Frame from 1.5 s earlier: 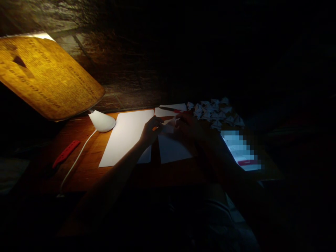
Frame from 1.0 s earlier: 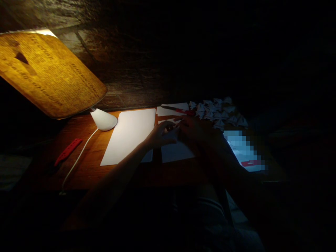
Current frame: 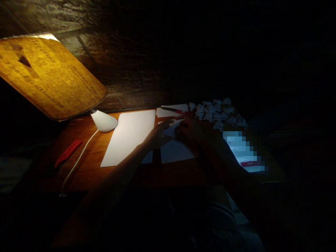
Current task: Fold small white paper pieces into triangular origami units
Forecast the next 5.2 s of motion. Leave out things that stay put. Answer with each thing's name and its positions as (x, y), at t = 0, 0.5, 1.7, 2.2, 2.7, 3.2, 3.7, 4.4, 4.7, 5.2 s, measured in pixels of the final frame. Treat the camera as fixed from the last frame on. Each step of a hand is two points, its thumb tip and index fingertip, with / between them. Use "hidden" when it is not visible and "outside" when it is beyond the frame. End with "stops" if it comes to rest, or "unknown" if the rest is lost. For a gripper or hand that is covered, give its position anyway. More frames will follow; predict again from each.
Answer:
small white folded paper: (171, 130) (168, 127) (168, 127) (169, 123) (169, 125) (166, 129) stops
left hand: (173, 138)/(173, 121) (167, 127)/(168, 123) (165, 125)/(165, 117) (169, 126)/(166, 130) (172, 129)/(171, 129) (172, 125)/(166, 131) (167, 121)/(165, 130) (165, 119)/(162, 127) (168, 124)/(163, 129) (161, 117)/(160, 125)
right hand: (177, 128)/(174, 120) (173, 130)/(173, 124) (173, 125)/(174, 123) (171, 127)/(174, 129) (171, 127)/(175, 130) (166, 132)/(174, 135) (167, 133)/(175, 135) (168, 134)/(174, 136) (170, 133)/(175, 134) (170, 130)/(175, 130)

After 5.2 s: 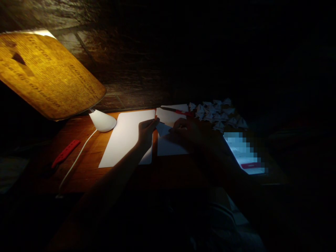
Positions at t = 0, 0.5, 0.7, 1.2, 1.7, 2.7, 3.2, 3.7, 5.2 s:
small white folded paper: (164, 129) (163, 128) (166, 122) (169, 124) (169, 124) (175, 127) (172, 128) (172, 126) (169, 128)
left hand: (161, 117)/(159, 125) (156, 114)/(162, 121) (160, 118)/(164, 122) (164, 122)/(166, 118) (164, 123)/(165, 121) (172, 131)/(178, 129) (170, 128)/(170, 127) (167, 125)/(164, 127) (164, 122)/(163, 114)
right hand: (170, 130)/(175, 131) (172, 130)/(175, 130) (174, 123)/(177, 127) (169, 133)/(174, 127) (174, 121)/(177, 122) (181, 116)/(179, 118) (171, 127)/(176, 127) (176, 122)/(179, 123) (176, 127)/(178, 128)

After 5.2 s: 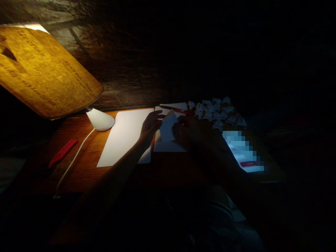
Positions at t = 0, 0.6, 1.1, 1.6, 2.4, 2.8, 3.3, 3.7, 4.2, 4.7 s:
small white folded paper: (168, 127) (164, 124) (169, 127) (169, 122) (174, 125) (170, 127) (168, 129) (175, 128) (173, 126) (169, 130)
left hand: (163, 121)/(162, 112) (161, 123)/(160, 118) (166, 129)/(164, 124) (163, 125)/(158, 119) (159, 129)/(161, 120) (168, 130)/(165, 123) (170, 138)/(168, 123) (171, 139)/(175, 138) (170, 140)/(175, 134) (165, 134)/(168, 135)
right hand: (176, 125)/(177, 127) (177, 125)/(179, 127) (175, 119)/(178, 122) (176, 116)/(178, 113) (176, 124)/(173, 115) (174, 133)/(171, 125) (176, 130)/(173, 123) (179, 129)/(178, 121) (178, 127)/(178, 126) (174, 133)/(172, 132)

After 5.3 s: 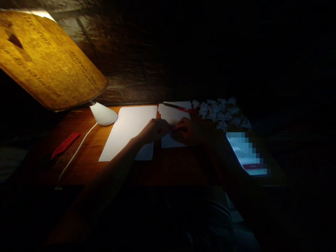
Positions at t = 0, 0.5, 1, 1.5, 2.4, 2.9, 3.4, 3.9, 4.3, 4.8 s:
left hand: (168, 131)/(171, 133) (168, 133)/(171, 135) (168, 134)/(168, 136) (167, 133)/(169, 135) (165, 134)/(170, 134) (165, 134)/(170, 134) (165, 134)/(171, 134) (169, 131)/(174, 127) stops
right hand: (177, 133)/(172, 133) (175, 134)/(172, 133) (174, 135)/(171, 134) (175, 135)/(171, 133) (175, 134)/(170, 131) (176, 134)/(171, 132) (176, 134)/(171, 133) (176, 134)/(171, 132) (176, 133)/(171, 131) (181, 125)/(179, 121)

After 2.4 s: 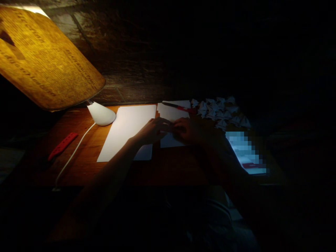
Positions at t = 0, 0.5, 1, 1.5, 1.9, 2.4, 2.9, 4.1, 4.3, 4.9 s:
small white folded paper: (168, 127) (168, 127) (168, 126) (169, 127) (169, 128) (170, 127) (171, 127) (175, 125) stops
left hand: (164, 133)/(170, 133) (164, 133)/(169, 133) (164, 134)/(170, 133) (168, 131)/(173, 126) (169, 132)/(173, 127) (171, 132)/(172, 128) (171, 132)/(176, 128) stops
right hand: (174, 133)/(169, 130) (175, 134)/(170, 132) (175, 133)/(170, 132) (175, 134)/(170, 131) (175, 132)/(170, 130) (180, 125)/(178, 120) (177, 127)/(179, 120) (182, 135)/(178, 116) (183, 135)/(179, 116) (184, 134)/(180, 118)

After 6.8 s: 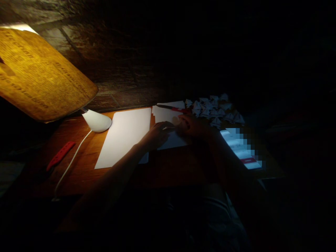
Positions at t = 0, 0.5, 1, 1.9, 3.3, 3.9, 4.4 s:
left hand: (167, 135)/(177, 130) (167, 135)/(175, 133) (166, 136)/(171, 128) (166, 136)/(168, 127) (166, 135)/(171, 129) stops
right hand: (180, 134)/(175, 118) (175, 130)/(174, 120) (178, 128)/(174, 120) (175, 127)/(175, 120) (176, 127)/(175, 121) (176, 128)/(174, 120) (177, 130)/(174, 121)

